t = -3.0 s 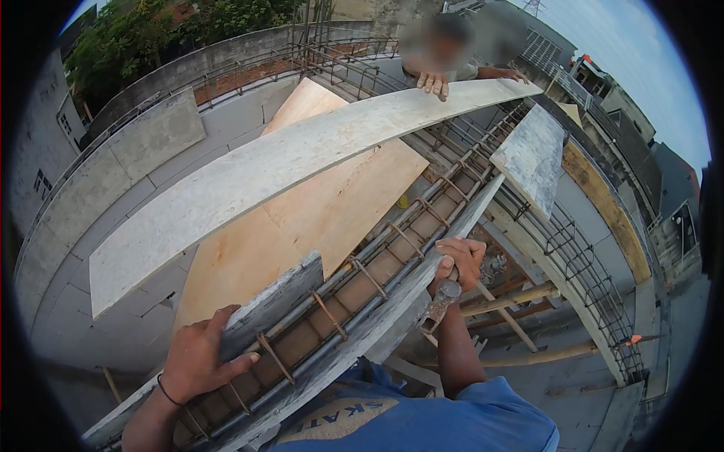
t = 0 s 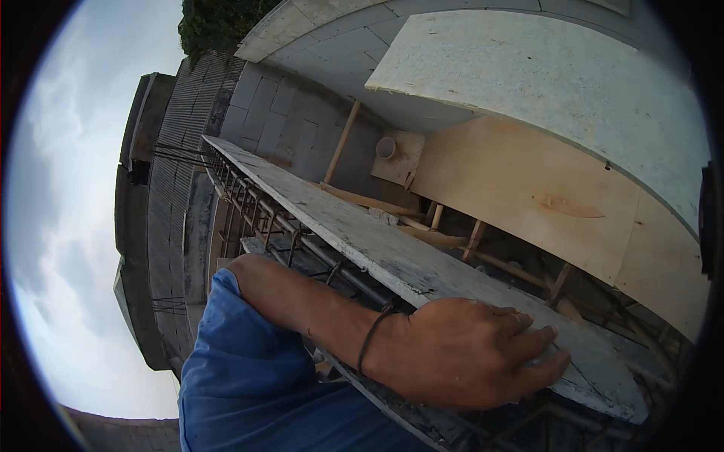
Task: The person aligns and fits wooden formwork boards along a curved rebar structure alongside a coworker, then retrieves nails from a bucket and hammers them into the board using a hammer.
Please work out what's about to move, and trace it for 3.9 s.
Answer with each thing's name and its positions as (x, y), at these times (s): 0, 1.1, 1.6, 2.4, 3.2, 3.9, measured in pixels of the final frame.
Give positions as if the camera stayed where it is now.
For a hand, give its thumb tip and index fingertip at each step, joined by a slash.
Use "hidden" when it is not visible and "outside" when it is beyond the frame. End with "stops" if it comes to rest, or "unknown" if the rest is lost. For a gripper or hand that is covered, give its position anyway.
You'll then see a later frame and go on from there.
claw hammer: hidden hidden hidden (662, 265) (568, 222) (571, 203)
left hand: (515, 382)/(553, 350) (512, 396)/(550, 351) (526, 378)/(545, 355) (494, 394)/(557, 354) (524, 390)/(549, 355) (522, 393)/(553, 353)

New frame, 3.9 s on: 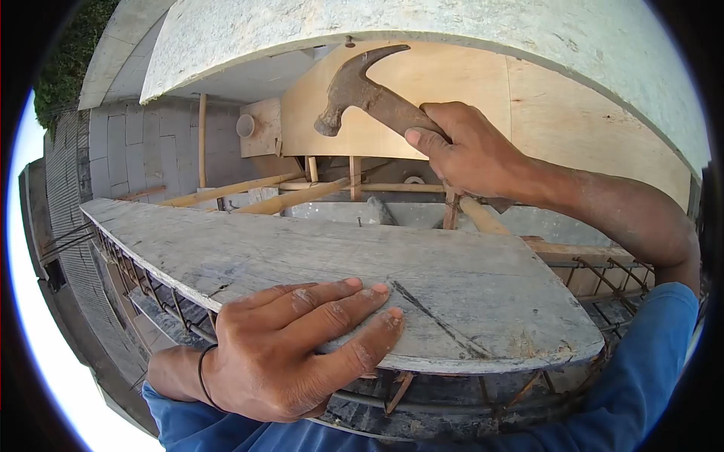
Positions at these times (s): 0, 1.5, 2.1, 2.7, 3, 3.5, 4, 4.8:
claw hammer: (387, 106) hidden (115, 276) (135, 264) (138, 266) (180, 420) hidden hidden
left hand: (381, 362)/(390, 311) (383, 345)/(383, 285) (305, 429)/(296, 387) (338, 356)/(339, 352) (347, 354)/(351, 349) (302, 347)/(306, 342) (346, 358)/(352, 353) (366, 350)/(372, 347)

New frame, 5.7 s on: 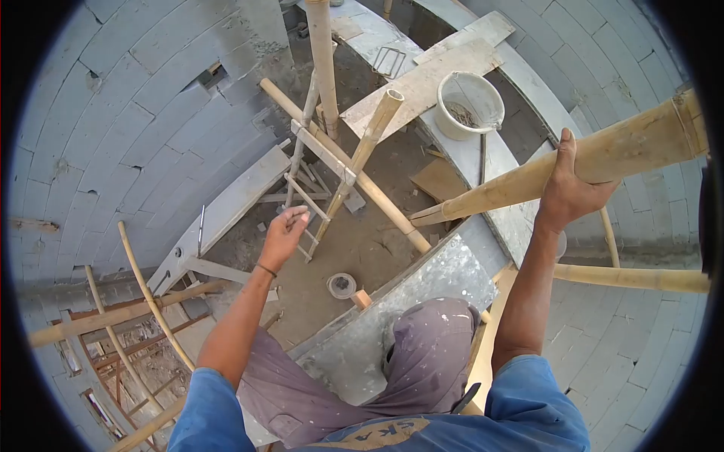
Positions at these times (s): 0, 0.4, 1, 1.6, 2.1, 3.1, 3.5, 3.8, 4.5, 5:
pale plywood plank: (419, 88) (419, 88) (423, 83) (426, 64) (432, 28) hidden hidden hidden hidden hidden
left hand: (305, 214)/(305, 207) (346, 124)/(343, 131) (346, 120)/(357, 128) (369, 86)/(373, 89) (396, 16)/(391, 9) unknown
right hand: (561, 125)/(604, 141) (568, 139)/(581, 145) (575, 136)/(585, 151) (571, 137)/(579, 146) (562, 144)/(607, 156) (571, 230)/(577, 215) unknown

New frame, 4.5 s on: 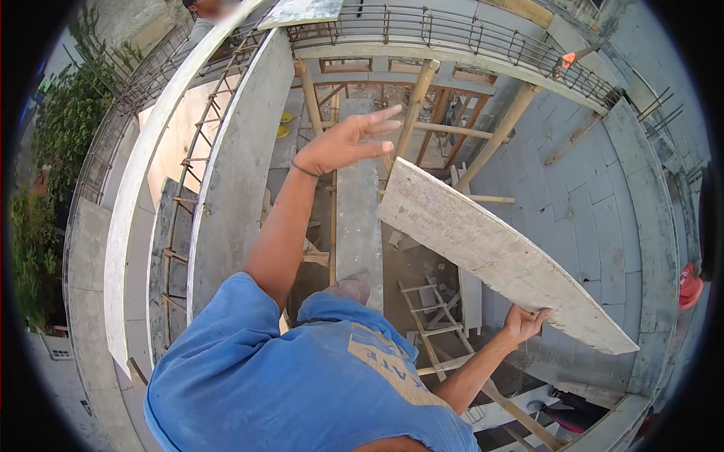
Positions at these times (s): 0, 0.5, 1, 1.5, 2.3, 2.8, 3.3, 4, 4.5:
pale plywood plank: (503, 260) (498, 230) (465, 139) (406, 66) (403, 49) (419, 31) (430, 33) (425, 33) (422, 32)
mottled blue-grey board: (305, 10) (305, 10) outside outside outside outside stops
left hand: (394, 147)/(398, 112) (319, 11)/(320, 31) outside outside (237, 6)/(239, 13) (326, 23)/(334, 9) stops
right hand: (550, 305)/(549, 291) (545, 267)/(544, 254) (505, 163)/(503, 157) (457, 80)/(454, 76) (434, 51)/(431, 49) (444, 48)/(440, 48) (430, 39)/(431, 56) (431, 42)/(424, 52) (430, 41)/(426, 52)

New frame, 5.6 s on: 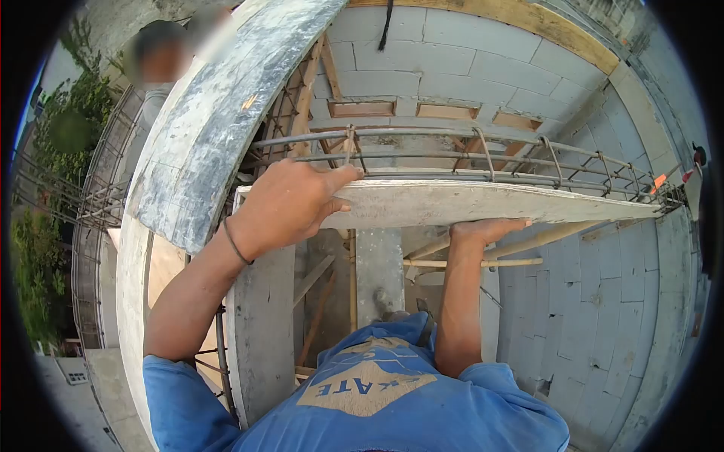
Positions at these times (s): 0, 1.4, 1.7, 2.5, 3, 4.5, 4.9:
pale plywood plank: (458, 202) (488, 223) (443, 219) (447, 222) (438, 231) hidden (429, 204)
left hand: (340, 204)/(353, 174) (322, 197)/(321, 189) (327, 199)/(320, 188) (327, 215)/(330, 184) (370, 122)/(372, 96) (354, 213)/(350, 178) (408, 291)/(391, 280)
right hand: (532, 222)/(515, 187) (505, 215)/(483, 193) (514, 221)/(492, 197) (512, 220)/(489, 198) (519, 210)/(493, 187) unknown

